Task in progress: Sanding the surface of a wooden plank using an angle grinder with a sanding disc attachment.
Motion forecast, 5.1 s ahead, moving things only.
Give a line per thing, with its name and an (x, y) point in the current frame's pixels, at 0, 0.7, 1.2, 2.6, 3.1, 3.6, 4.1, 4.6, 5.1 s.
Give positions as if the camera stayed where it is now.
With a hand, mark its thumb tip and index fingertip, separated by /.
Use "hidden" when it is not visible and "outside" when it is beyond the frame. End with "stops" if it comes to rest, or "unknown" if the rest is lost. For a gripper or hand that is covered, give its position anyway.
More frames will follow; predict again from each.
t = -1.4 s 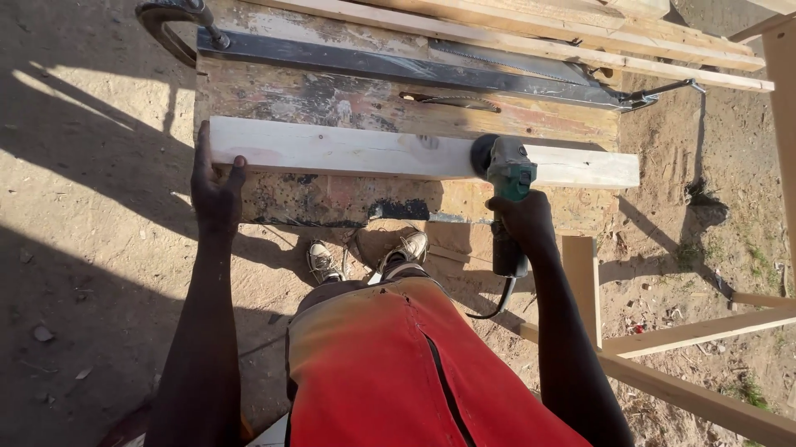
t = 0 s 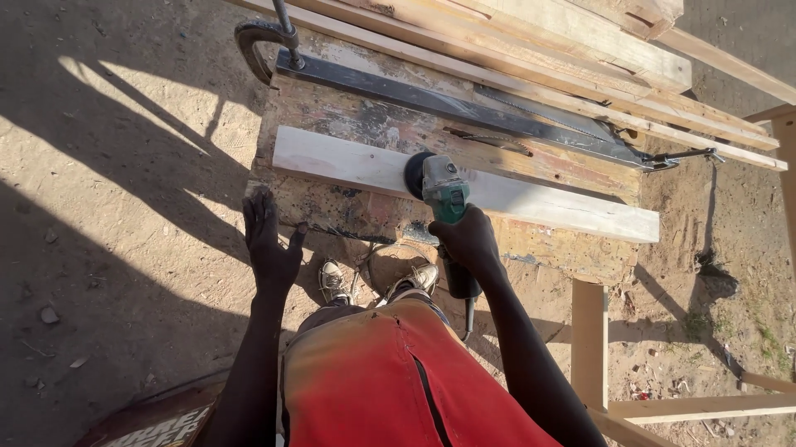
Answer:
green and grey angle grinder: (448, 202) (466, 191) (580, 222) (703, 247) (627, 233) (669, 253) (649, 251) (604, 245) (667, 245)
left hand: (304, 226)/(272, 192) (299, 236)/(243, 206) (394, 199)/(385, 150) (512, 238)/(530, 197) (505, 239)/(525, 194) (485, 238)/(489, 191) (469, 235)/(476, 193) (457, 232)/(468, 194) (450, 241)/(466, 196)
right hand: (423, 229)/(448, 225) (439, 220)/(463, 216) (547, 243)/(560, 247) (678, 258)/(682, 265) (621, 253)/(623, 254) (654, 271)/(659, 274) (636, 272)/(642, 273) (600, 266)/(611, 267) (648, 263)/(654, 263)

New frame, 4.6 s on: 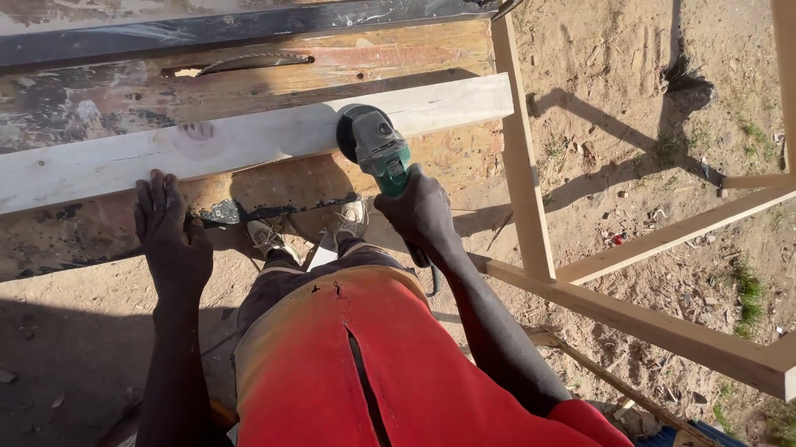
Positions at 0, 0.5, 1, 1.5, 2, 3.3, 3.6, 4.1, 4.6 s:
green and grey angle grinder: (389, 169) (470, 140) (298, 169) (87, 198) outside outside outside outside (14, 234)
left hand: (189, 226)/(170, 176) (194, 236)/(174, 177) (170, 257)/(138, 223) (11, 328)/outside outside outside outside outside outside
right hand: (388, 200)/(409, 193) (446, 175)/(468, 166) (289, 208)/(320, 189) (76, 252)/(128, 219) outside outside outside outside (5, 284)/(60, 252)

